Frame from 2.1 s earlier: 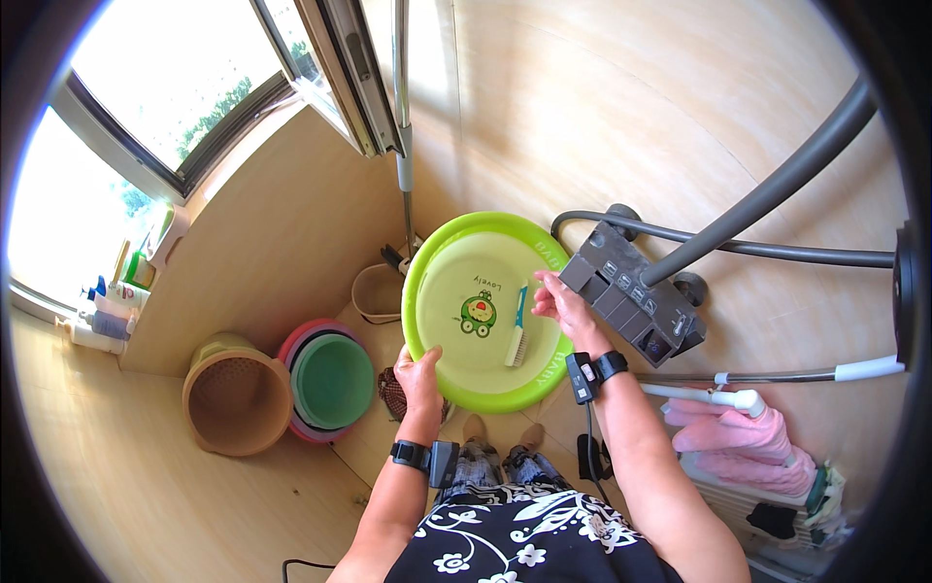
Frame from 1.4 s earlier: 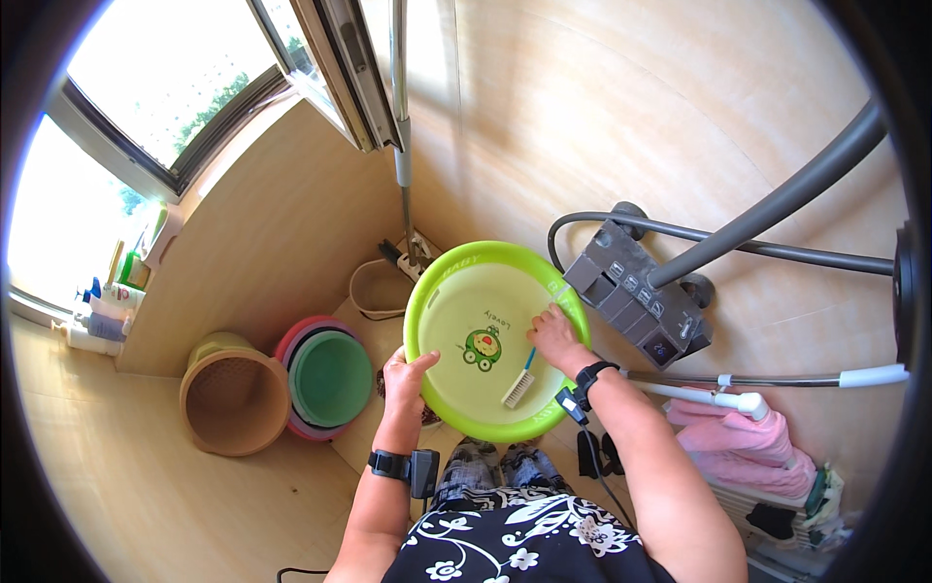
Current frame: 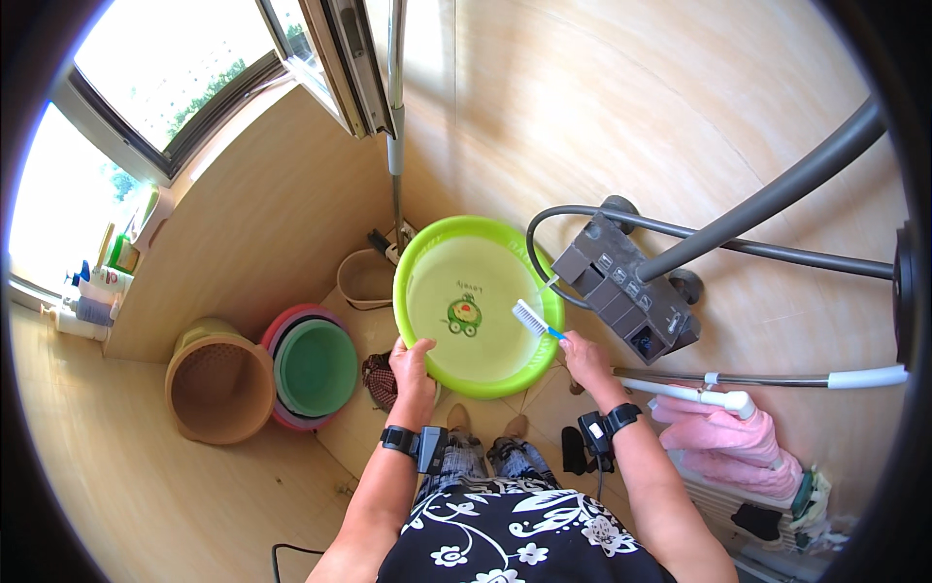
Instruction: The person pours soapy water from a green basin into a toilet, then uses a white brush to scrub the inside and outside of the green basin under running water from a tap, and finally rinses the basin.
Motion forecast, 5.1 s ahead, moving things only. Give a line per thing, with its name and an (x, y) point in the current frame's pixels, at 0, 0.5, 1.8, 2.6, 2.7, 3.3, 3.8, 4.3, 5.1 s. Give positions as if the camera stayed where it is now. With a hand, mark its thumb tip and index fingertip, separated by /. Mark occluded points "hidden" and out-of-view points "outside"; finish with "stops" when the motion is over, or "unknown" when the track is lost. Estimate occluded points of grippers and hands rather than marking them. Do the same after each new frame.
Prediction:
lime green basin with frog print: (478, 308) (476, 328) (488, 308) (523, 342) (519, 342) (518, 344) (503, 356) (405, 332) (418, 518)
white scrub brush with blue handle: (540, 324) (546, 323) (545, 348) (518, 353) (521, 341) (570, 319) (530, 334) (496, 345) (436, 477)
left hand: (431, 339)/(425, 327) (423, 361)/(421, 346) (440, 349)/(434, 335) (461, 367)/(460, 357) (461, 363)/(459, 354) (480, 352)/(477, 341) (467, 365)/(466, 355) (369, 388)/(360, 378) (456, 557)/(448, 548)
right hand: (564, 341)/(567, 343) (562, 345)/(565, 340) (556, 351)/(559, 347) (534, 369)/(530, 352) (536, 358)/(546, 353) (558, 324)/(567, 301) (539, 345)/(534, 325) (511, 352)/(508, 340) (450, 474)/(442, 466)

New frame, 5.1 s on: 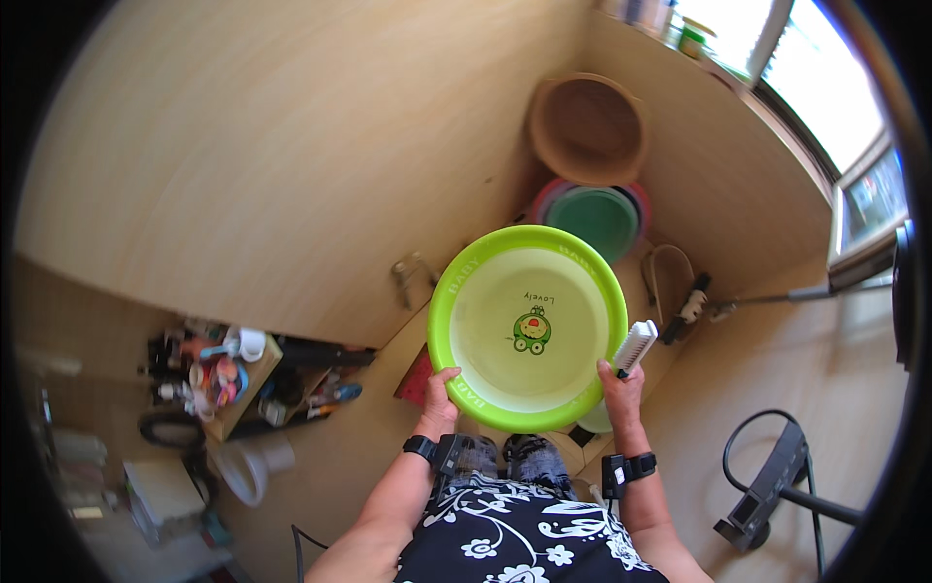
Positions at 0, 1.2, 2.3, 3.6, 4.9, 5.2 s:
lime green basin with frog print: (529, 328) (251, 522) (175, 486) (412, 417) (589, 441) (616, 415)
white scrub brush with blue handle: (633, 351) (270, 495) (216, 471) (421, 436) (574, 508) (578, 484)
left hand: (458, 368)/(462, 358) (257, 551)/(256, 552) (191, 504)/(186, 504) (370, 425)/(372, 411) (591, 395)/(587, 394) (623, 369)/(625, 368)
right hand: (603, 364)/(607, 355) (276, 495)/(270, 486) (220, 473)/(216, 466) (419, 450)/(422, 454) (568, 495)/(564, 496) (577, 476)/(572, 481)

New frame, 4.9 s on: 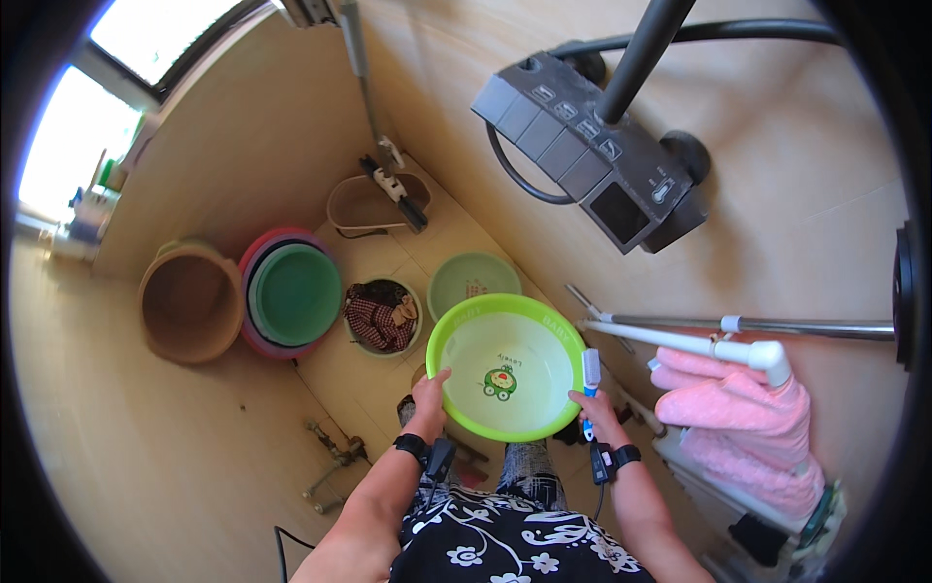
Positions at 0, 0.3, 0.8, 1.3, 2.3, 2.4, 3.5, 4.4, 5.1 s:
lime green basin with frog print: (507, 367) (471, 341) (425, 250) (442, 246) (472, 253) (473, 253) (293, 173) (301, 147) (324, 196)
white scrub brush with blue handle: (590, 385) (557, 387) (486, 202) (510, 270) (525, 182) (524, 185) (432, 297) (379, 224) (419, 269)
left hand: (448, 366)/(448, 366) (412, 339)/(413, 332) (357, 270)/(360, 261) (384, 267)/(386, 257) (418, 286)/(419, 278) (418, 287)/(419, 279) (277, 186)/(273, 186) (280, 171)/(277, 167) (301, 224)/(298, 220)
right hand: (571, 394)/(573, 395) (545, 390)/(552, 392) (518, 221)/(542, 156) (523, 290)/(524, 262) (496, 204)/(501, 172) (497, 208)/(500, 175) (428, 314)/(425, 293) (382, 242)/(380, 218) (415, 288)/(419, 276)

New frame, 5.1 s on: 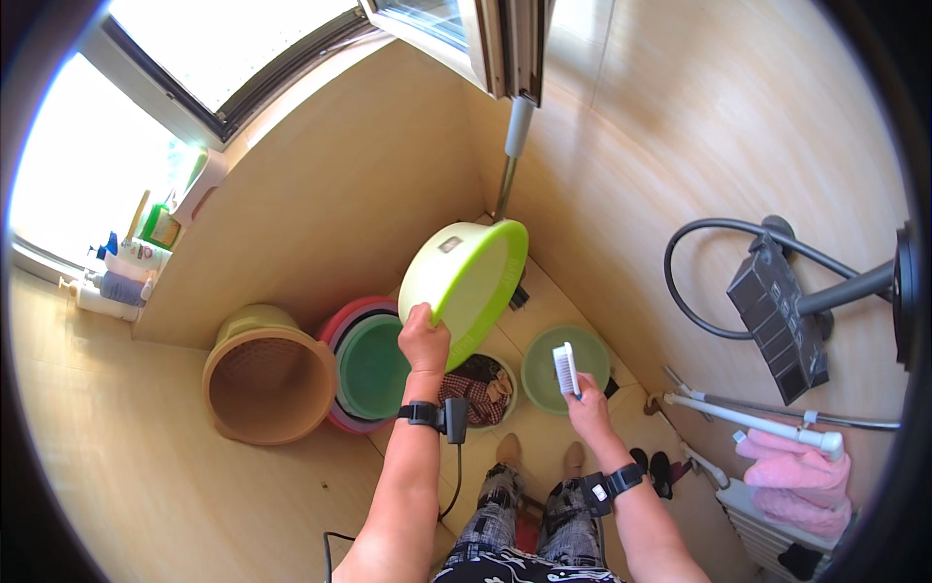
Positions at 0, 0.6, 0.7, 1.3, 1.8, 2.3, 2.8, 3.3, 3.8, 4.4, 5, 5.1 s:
lime green basin with frog print: (463, 290) (579, 420) (589, 426) (618, 434) (613, 426) stops
white scrub brush with blue handle: (568, 372) (644, 458) (651, 460) (642, 466) (635, 457) (641, 472) (631, 467) (637, 466) (657, 469) (664, 498) (630, 476) (630, 476)
black shoe: (638, 463) (638, 463) (638, 463) (638, 463) (638, 463) (638, 463) (638, 463) (642, 462) (660, 468) (668, 480) stops
black shoe: (660, 472) (660, 472) (660, 472) (660, 472) (660, 472) (660, 472) (660, 472) (660, 472) (674, 481) (672, 486) hidden hidden
left hand: (433, 319)/(431, 316) (530, 448)/(524, 436) (544, 452)/(539, 441) (591, 447)/(591, 441) (578, 425)/(574, 427) (599, 427)/(595, 427) (622, 462)/(623, 456) (624, 464)/(623, 462) (625, 462)/(625, 461) (625, 463)/(624, 463) (581, 412)/(585, 416) (565, 404)/(568, 406)
right hand: (566, 391)/(568, 378) (636, 461)/(635, 464) (643, 462)/(642, 463) (634, 469)/(639, 468) (629, 460)/(635, 460) (637, 480)/(639, 481) (636, 469)/(632, 468) (633, 478)/(648, 471) (650, 476)/(665, 480) (657, 496)/(664, 502) (641, 444)/(646, 437) (621, 432)/(624, 423)

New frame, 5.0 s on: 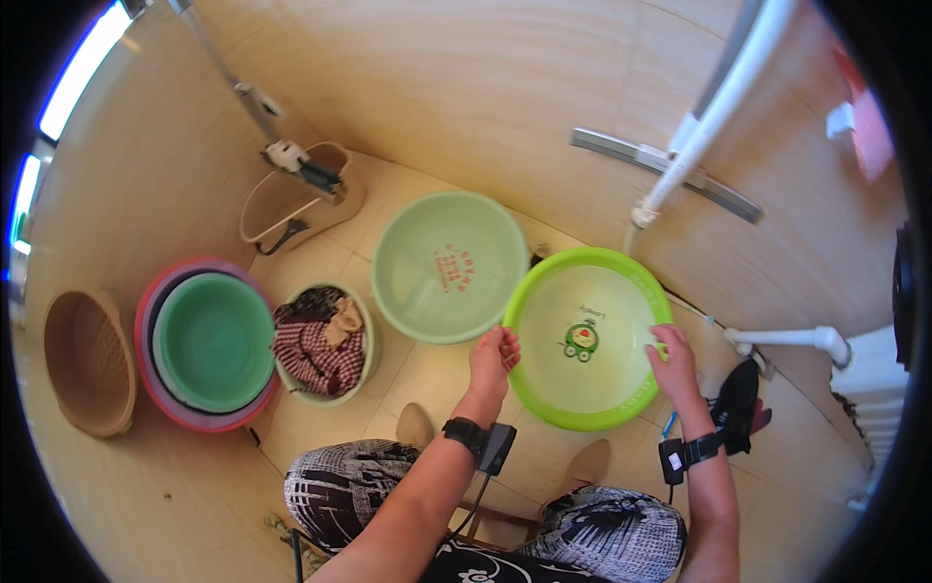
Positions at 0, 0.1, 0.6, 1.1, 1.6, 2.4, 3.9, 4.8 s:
beige sock: (341, 326) (341, 326) (341, 326) (341, 326) (341, 326) (503, 300) hidden (668, 390)
beige sock: hidden hidden hidden hidden hidden (338, 308) (415, 305) (717, 367)
left hand: (500, 328)/(512, 334) (466, 324)/(475, 326) (423, 337)/(432, 339) (380, 364)/(389, 362) (401, 357)/(414, 357) (468, 306)/(492, 298) (377, 318)/(385, 313) (349, 291)/(358, 289)
right hand: (650, 352)/(654, 333) (593, 338)/(592, 320) (481, 321)/(492, 307) (471, 297)/(476, 289) (407, 326)/(417, 316) (516, 296)/(513, 299) (397, 285)/(398, 296) (451, 320)/(459, 311)

